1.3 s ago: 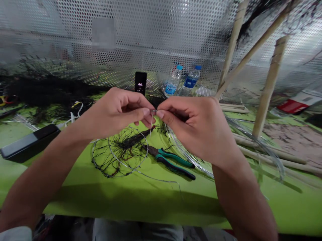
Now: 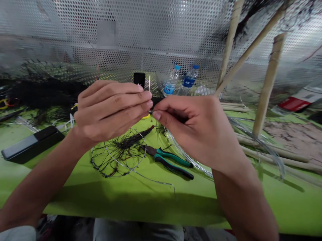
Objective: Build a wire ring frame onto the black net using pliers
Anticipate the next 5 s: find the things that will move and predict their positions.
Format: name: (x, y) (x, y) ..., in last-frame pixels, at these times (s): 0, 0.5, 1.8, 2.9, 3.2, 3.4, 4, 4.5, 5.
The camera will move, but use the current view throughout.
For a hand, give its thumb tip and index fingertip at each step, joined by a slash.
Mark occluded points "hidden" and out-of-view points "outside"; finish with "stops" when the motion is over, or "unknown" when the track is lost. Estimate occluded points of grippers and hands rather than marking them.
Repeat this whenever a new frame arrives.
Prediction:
left hand: (142, 111)/(158, 112) (150, 112)/(148, 120) (148, 116)/(144, 116) (138, 112)/(149, 111) (147, 112)/(156, 115) (150, 115)/(150, 118) (149, 120)/(153, 114) (144, 115)/(153, 113) (152, 107)/(146, 114)
right hand: (158, 112)/(158, 125) (156, 112)/(155, 124) (152, 117)/(151, 130) (157, 114)/(155, 125) (157, 113)/(156, 126) (155, 114)/(153, 126) (158, 113)/(157, 126) stops

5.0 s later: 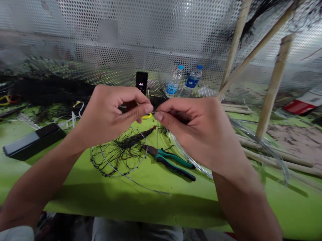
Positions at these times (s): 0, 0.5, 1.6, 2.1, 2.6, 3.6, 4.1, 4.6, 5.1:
left hand: (154, 107)/(148, 115) (138, 111)/(154, 114) (153, 113)/(153, 118) (152, 112)/(150, 114) (141, 110)/(144, 110) (147, 113)/(151, 120) (148, 115)/(151, 113) (156, 115)/(146, 121) (147, 107)/(150, 113)

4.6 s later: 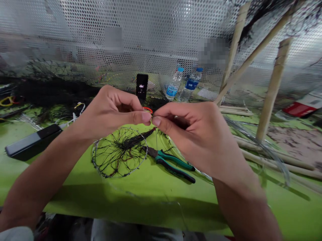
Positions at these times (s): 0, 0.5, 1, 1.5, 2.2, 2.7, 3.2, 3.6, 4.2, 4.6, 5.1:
curved silver wire piece: (152, 118) (158, 112) (160, 111) (155, 113) (154, 116) (153, 115) (155, 110) (158, 112) (156, 111) (155, 112) (159, 113)
left hand: (157, 117)/(147, 123) (148, 109)/(151, 115) (139, 107)/(158, 107) (152, 113)/(155, 115) (150, 114)/(151, 115) (155, 118)/(149, 119) (147, 115)/(147, 109) (140, 109)/(147, 106) (150, 109)/(160, 113) (154, 113)/(155, 113) (146, 113)/(159, 113)
right hand: (155, 118)/(155, 132) (160, 112)/(160, 124) (163, 111)/(164, 124) (159, 114)/(161, 125) (156, 116)/(157, 128) (155, 116)/(154, 128) (159, 111)/(160, 123) (160, 112)/(160, 124) (159, 112)/(158, 122) (158, 112)/(159, 124) (161, 115)/(160, 123)

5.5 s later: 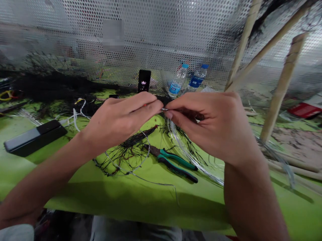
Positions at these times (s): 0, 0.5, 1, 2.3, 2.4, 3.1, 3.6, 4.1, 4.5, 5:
curved silver wire piece: (164, 110) (165, 109) (149, 125) (150, 144) (150, 144) (147, 149) (145, 149) (147, 156) (155, 160) (155, 160)
left hand: (150, 109)/(161, 111) (147, 107)/(164, 109) (144, 126)/(148, 127) (151, 144)/(149, 149) (151, 144)/(148, 151) (150, 151)/(143, 156) (150, 148)/(142, 152) (150, 133)/(149, 136) (152, 86)/(139, 77) (155, 84)/(141, 76)
right hand: (173, 110)/(166, 120) (167, 109)/(171, 127) (150, 128)/(145, 131) (152, 145)/(148, 146) (151, 144)/(147, 144) (147, 149)/(144, 146) (152, 148)/(145, 152) (146, 156)/(149, 156) (152, 165)/(156, 163) (154, 166)/(156, 162)

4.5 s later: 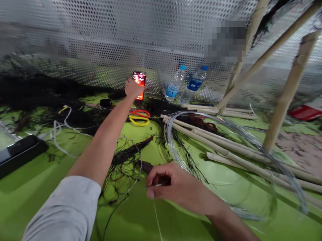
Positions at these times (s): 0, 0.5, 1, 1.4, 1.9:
curved silver wire piece: (146, 189) (148, 186) (151, 174) (150, 181) (146, 186)
left hand: (147, 89)/(133, 79) (150, 86)/(135, 78) (151, 166)/(144, 171) (136, 183)/(146, 177) (130, 206)/(140, 189)
right hand: (142, 198)/(149, 191) (144, 198)/(148, 188) (147, 184)/(153, 178) (146, 190)/(148, 186) (147, 185)/(146, 188)

